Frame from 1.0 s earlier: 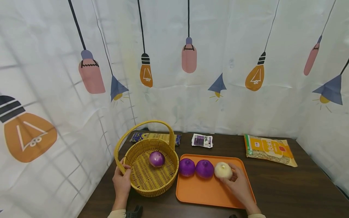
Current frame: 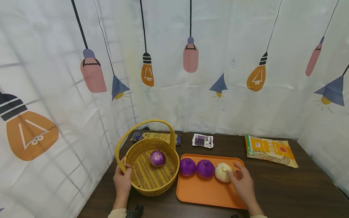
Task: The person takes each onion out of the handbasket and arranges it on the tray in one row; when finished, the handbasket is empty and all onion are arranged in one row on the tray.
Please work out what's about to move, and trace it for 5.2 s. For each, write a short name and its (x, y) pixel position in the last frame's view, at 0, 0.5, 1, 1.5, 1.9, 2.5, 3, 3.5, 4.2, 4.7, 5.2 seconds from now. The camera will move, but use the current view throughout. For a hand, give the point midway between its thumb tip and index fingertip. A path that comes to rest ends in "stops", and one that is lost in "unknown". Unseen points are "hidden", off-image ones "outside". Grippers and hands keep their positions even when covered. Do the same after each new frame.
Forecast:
purple and white onion: (158, 159) (158, 159) (158, 159) (158, 159) (158, 159) (157, 158) (156, 158) (155, 159) (154, 164) (151, 163) (158, 163)
right hand: (226, 167) (226, 167) (207, 165) (175, 164) (158, 164) (150, 161) (149, 158) (147, 162) (145, 167) (141, 167) (147, 164)

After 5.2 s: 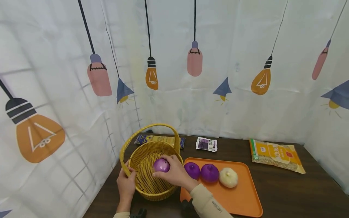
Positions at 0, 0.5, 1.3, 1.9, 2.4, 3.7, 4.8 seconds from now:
purple and white onion: (161, 166) (168, 166) (189, 170) (204, 172) (212, 176) (252, 173) (250, 179)
right hand: (151, 167) (157, 166) (178, 169) (194, 172) (205, 176) (249, 173) (247, 179)

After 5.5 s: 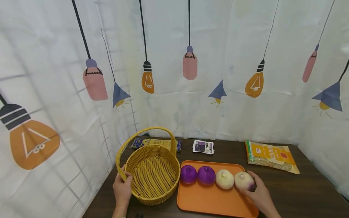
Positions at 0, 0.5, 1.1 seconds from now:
right hand: (240, 182) (242, 179) (252, 175)

